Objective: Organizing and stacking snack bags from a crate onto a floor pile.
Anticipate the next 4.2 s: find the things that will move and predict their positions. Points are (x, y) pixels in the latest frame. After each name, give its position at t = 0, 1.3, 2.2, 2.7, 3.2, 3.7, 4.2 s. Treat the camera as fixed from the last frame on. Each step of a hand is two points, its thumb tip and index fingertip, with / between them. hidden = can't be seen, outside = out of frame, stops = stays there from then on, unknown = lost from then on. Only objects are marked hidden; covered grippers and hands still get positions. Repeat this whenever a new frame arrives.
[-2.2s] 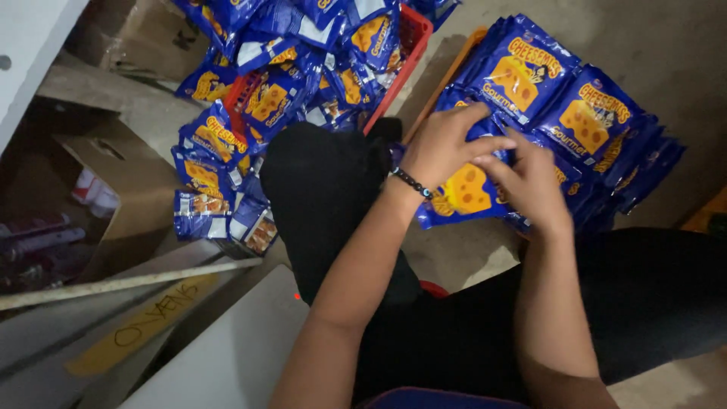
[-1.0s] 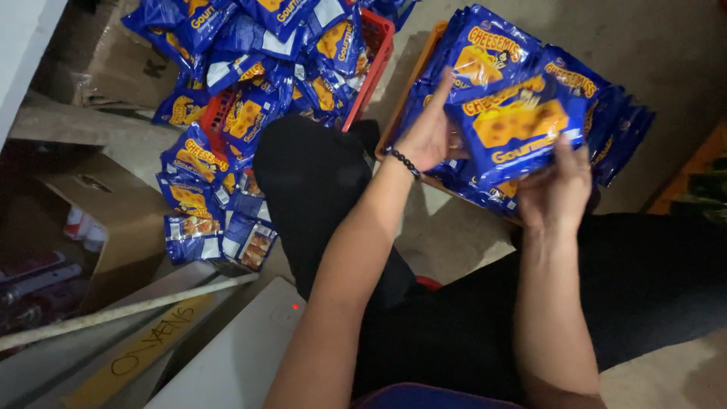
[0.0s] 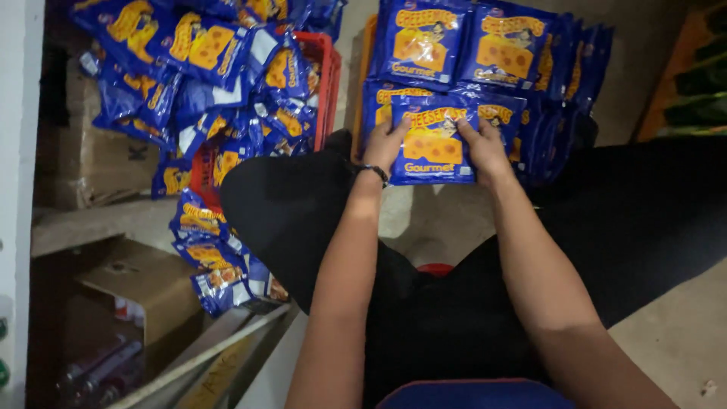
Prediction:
blue Cheesemiss bag: (433, 140) (445, 125) (533, 46) (518, 58) stops
left hand: (408, 119)/(408, 119) (431, 104)/(427, 91) (525, 7)/outside (511, 18)/(506, 11) (548, 23)/outside (556, 32)/outside (540, 44)/outside
right hand: (459, 122)/(454, 118) (479, 131)/(498, 103) (601, 31)/(602, 21) (586, 42)/(597, 32) (587, 32)/outside (577, 35)/(608, 5) (576, 37)/(601, 7)

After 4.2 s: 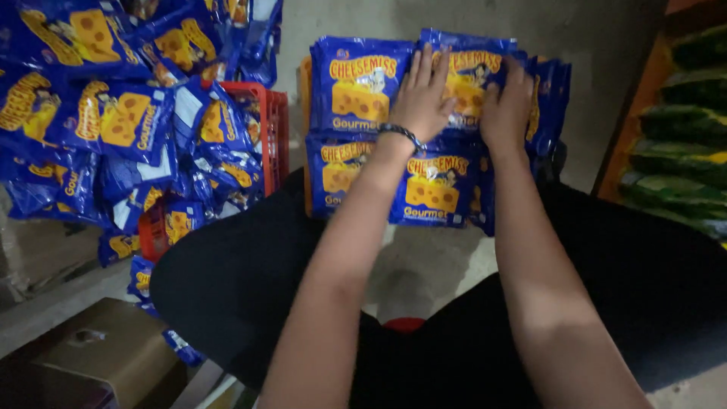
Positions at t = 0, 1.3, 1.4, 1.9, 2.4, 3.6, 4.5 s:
blue Cheesemiss bag: (467, 82) (448, 68) stops
blue Cheesemiss bag: hidden hidden hidden hidden (98, 353) (166, 266) (226, 209)
left hand: (454, 98)/(445, 46) (253, 152)/(228, 143) (227, 175)/(203, 169) (21, 342)/(10, 328) outside/(19, 405) (155, 293)/(156, 296) (132, 277)/(145, 234)
right hand: (492, 85)/(512, 53) (465, 104)/(481, 66) (451, 107)/(459, 68) (286, 161)/(260, 140) outside (154, 296)/(120, 288) (240, 322)/(181, 284)

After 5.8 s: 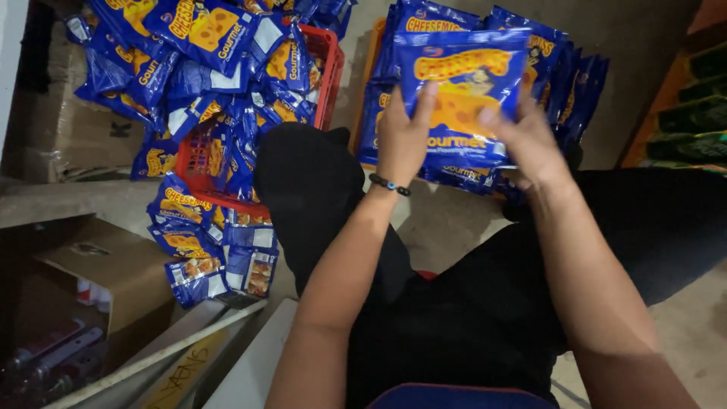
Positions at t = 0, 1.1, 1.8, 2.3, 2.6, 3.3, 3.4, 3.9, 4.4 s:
blue Cheesemiss bag: (459, 100) (478, 118) (422, 159) (431, 155) (451, 155) (479, 136) (481, 133) (485, 128) (487, 131)
left hand: (436, 88)/(423, 82) (456, 126)/(456, 95) (408, 130)/(387, 120) (415, 133)/(419, 127) (423, 137)/(427, 135) (445, 133)/(443, 111) (447, 131)/(445, 109) (458, 144)/(480, 116) (456, 148)/(476, 120)
right hand: (479, 107)/(490, 84) (509, 112)/(511, 88) (450, 150)/(444, 149) (468, 135)/(456, 134) (471, 150)/(475, 138) (501, 148)/(527, 125) (508, 143)/(534, 112) (477, 158)/(503, 114) (481, 143)/(496, 111)

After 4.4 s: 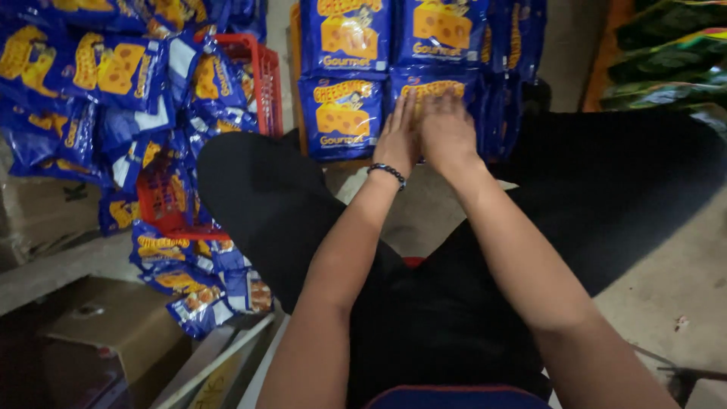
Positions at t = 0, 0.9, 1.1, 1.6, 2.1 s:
blue Cheesemiss bag: (432, 114) (536, 126) stops
left hand: (413, 131)/(425, 98) (400, 110)/(382, 76) (414, 123)/(398, 93) (403, 130)/(389, 102) (390, 127)/(375, 106)
right hand: (433, 124)/(439, 86) (617, 207)/(614, 208) (621, 177)/(615, 175) (634, 176)/(619, 164) outside

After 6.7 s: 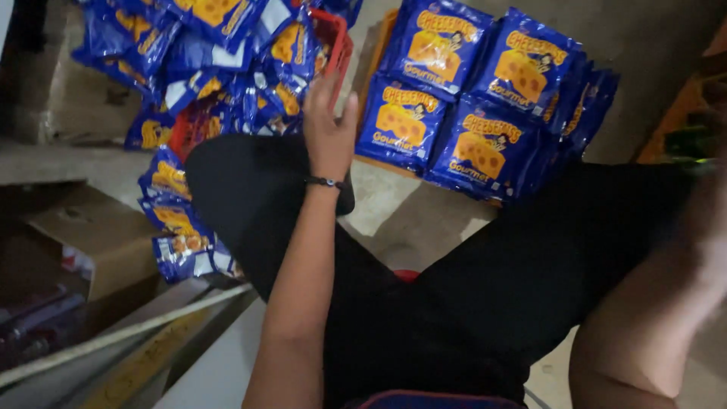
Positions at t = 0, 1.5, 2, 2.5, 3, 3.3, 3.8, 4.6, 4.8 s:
blue Cheesemiss bag: hidden (258, 175) (257, 172) (192, 169) (191, 170) (185, 164) (439, 170) (448, 167) (450, 162)
left hand: (352, 98)/(334, 75) (249, 191)/(245, 178) (249, 188)/(252, 184) (198, 196)/(204, 181) (173, 205)/(172, 193) (147, 193)/(161, 163) (411, 156)/(423, 142) (403, 119)/(422, 121) (415, 130)/(434, 127)
right hand: (700, 120)/(668, 117) (270, 176)/(271, 172) (264, 180)/(266, 157) (190, 142)/(188, 150) (191, 128)/(197, 118) (185, 119)/(196, 92) (511, 122)/(514, 126) (468, 170)/(483, 143) (472, 165)/(486, 144)

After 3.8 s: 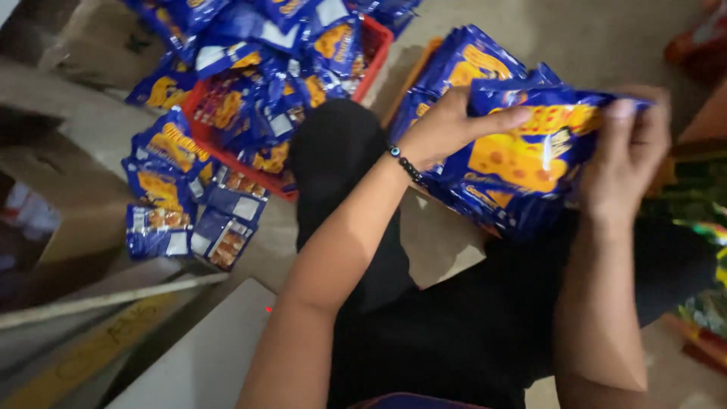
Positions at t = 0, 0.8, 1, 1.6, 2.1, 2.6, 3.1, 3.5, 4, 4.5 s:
blue Cheesemiss bag: (532, 142) (516, 149) (520, 143) (521, 144) (513, 152) (522, 159) (521, 166) (508, 155) (479, 127) (481, 146)
left hand: (523, 120)/(524, 112) (477, 97)/(488, 104) (494, 107)/(504, 110) (501, 139)/(504, 122) (488, 106)/(498, 112) (497, 122)/(505, 117) (504, 168)/(505, 147) (488, 158)/(490, 146) (435, 100)/(438, 105) (457, 126)/(459, 127)
right hand: (614, 103)/(611, 109) (547, 150)/(558, 128) (549, 146)/(557, 131) (533, 166)/(540, 135) (537, 157)/(538, 136) (582, 135)/(569, 130) (583, 139)/(574, 133) (531, 154)/(568, 119) (497, 163)/(524, 126) (516, 140)/(520, 131)

